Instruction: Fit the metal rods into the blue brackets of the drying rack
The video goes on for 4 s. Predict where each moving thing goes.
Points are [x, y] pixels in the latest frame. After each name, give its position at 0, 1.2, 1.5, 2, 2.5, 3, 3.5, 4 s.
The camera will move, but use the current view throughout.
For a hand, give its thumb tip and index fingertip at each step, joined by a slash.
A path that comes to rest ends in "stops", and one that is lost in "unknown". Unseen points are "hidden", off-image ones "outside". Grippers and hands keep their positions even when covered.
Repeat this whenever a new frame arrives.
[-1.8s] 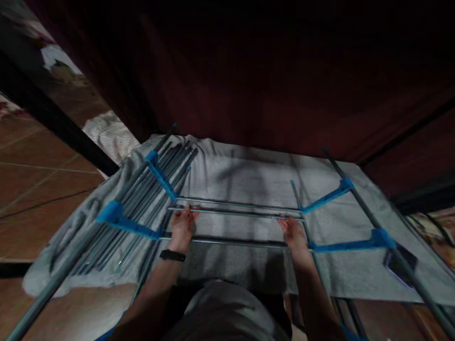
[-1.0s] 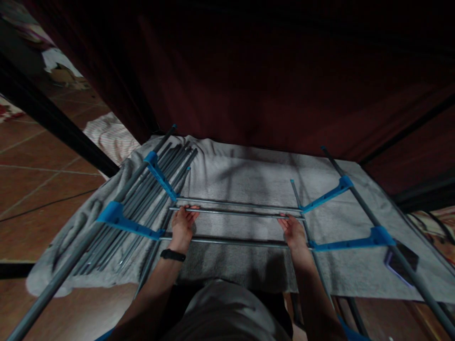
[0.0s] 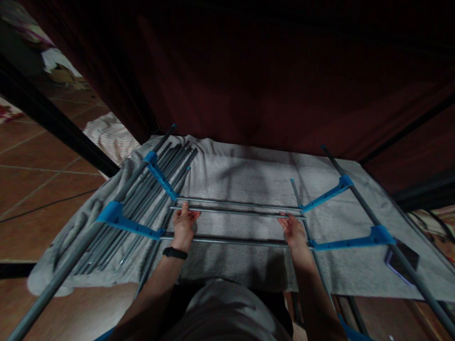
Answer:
left hand: [186, 202]/[186, 211] [214, 216]/[216, 217] [213, 220]/[222, 220] [214, 220]/[222, 221] [213, 219]/[220, 218] [199, 217]/[205, 212] [185, 213]/[188, 208] [185, 208]/[175, 207]

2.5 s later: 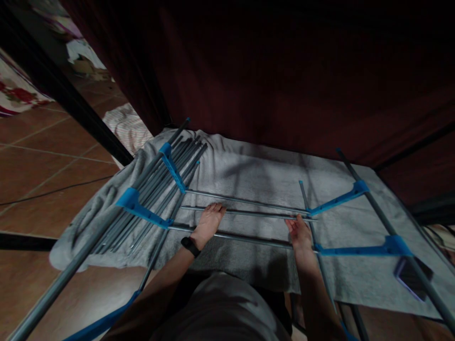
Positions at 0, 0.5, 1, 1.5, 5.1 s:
left hand: [219, 214]/[225, 213] [205, 210]/[211, 206] [193, 206]/[195, 201] [192, 200]/[183, 199] [190, 199]/[184, 198]
right hand: [297, 213]/[299, 221] [297, 216]/[298, 220] [296, 216]/[298, 220] [295, 216]/[297, 219] [245, 258]/[245, 266]

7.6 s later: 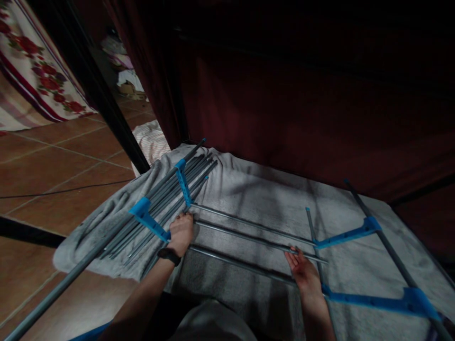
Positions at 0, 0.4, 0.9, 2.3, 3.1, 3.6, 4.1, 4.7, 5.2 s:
gray metal rod: [252, 238] [251, 239] [251, 238] [243, 232] [250, 234] [246, 224] [223, 201] [210, 153] [287, 178]
left hand: [189, 218]/[191, 222] [185, 219]/[190, 217] [193, 223]/[187, 216] [201, 217]/[198, 220] [217, 213]/[213, 218] [232, 211]/[228, 213] [252, 217]/[248, 214] [243, 211]/[243, 200] [245, 216]/[253, 205]
right hand: [298, 252]/[298, 252] [299, 251]/[298, 252] [299, 253]/[299, 251] [302, 250]/[304, 254] [308, 256]/[309, 256] [309, 259]/[311, 258] [281, 247]/[284, 245] [264, 250]/[263, 247] [271, 253]/[274, 248]

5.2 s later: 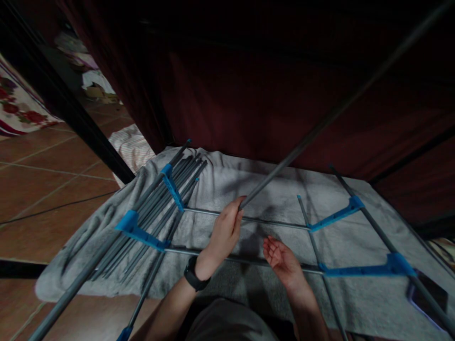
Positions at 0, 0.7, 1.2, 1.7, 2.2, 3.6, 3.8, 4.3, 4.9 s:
gray metal rod: [277, 170] [256, 215] [242, 224] [238, 230] [249, 232] [250, 231] [248, 231] [245, 231] [241, 229]
left hand: [241, 212]/[247, 200] [229, 226]/[240, 216] [222, 231]/[232, 223] [218, 237]/[232, 228] [212, 229]/[220, 225] [190, 217]/[189, 216] [193, 217]/[193, 216] [189, 217]/[189, 217] [209, 221]/[204, 220]
right hand: [270, 243]/[272, 238] [277, 238]/[277, 235] [281, 234]/[281, 230] [286, 232]/[286, 231] [295, 237]/[297, 236] [297, 239]/[299, 239] [294, 238]/[296, 237] [298, 241]/[301, 239] [297, 241]/[299, 239]

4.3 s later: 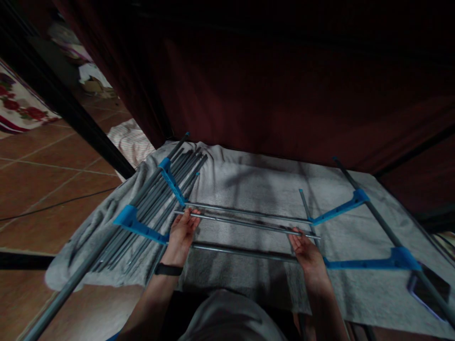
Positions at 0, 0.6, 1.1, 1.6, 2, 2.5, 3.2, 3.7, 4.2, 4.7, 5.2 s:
gray metal rod: [245, 224] [242, 223] [237, 222] [236, 222] [231, 222] [228, 222] [225, 221] [234, 221] [238, 225] [245, 224] [250, 225]
left hand: [190, 211]/[190, 211] [210, 216]/[205, 215] [207, 215]/[201, 214] [216, 220]/[211, 217] [209, 216]/[204, 215] [220, 219]/[214, 219] [225, 220]/[220, 220] [218, 216]/[216, 218] [222, 217]/[219, 222] [216, 214]/[215, 217] [198, 212]/[201, 211]
right hand: [299, 234]/[302, 233] [298, 234]/[300, 233] [302, 236]/[306, 234] [303, 234]/[305, 235] [304, 236]/[307, 234] [303, 235]/[304, 234] [298, 233]/[298, 231] [308, 234]/[308, 235] [292, 233]/[293, 232] [291, 233]/[294, 235] [305, 234]/[304, 234]

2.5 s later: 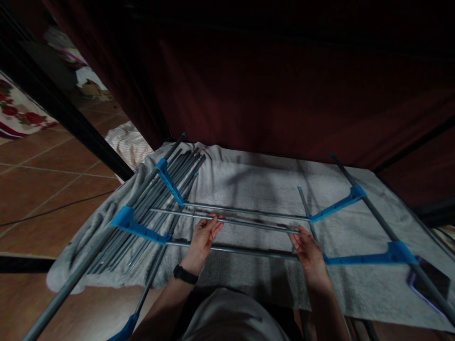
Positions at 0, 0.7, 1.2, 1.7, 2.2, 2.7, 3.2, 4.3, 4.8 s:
gray metal rod: [227, 222] [223, 220] [232, 220] [237, 224] [243, 223] [249, 223] [252, 223] [251, 223] [248, 220]
left hand: [219, 219]/[213, 218] [224, 219]/[218, 220] [216, 215]/[214, 217] [220, 216]/[217, 221] [214, 214]/[213, 217] [196, 212]/[200, 212] [188, 212]/[191, 210] [194, 210]/[195, 209] [211, 206]/[208, 208]
right hand: [302, 232]/[303, 231] [296, 231]/[297, 229] [306, 231]/[306, 233] [290, 231]/[292, 230] [290, 231]/[292, 233] [303, 231]/[303, 231] unknown

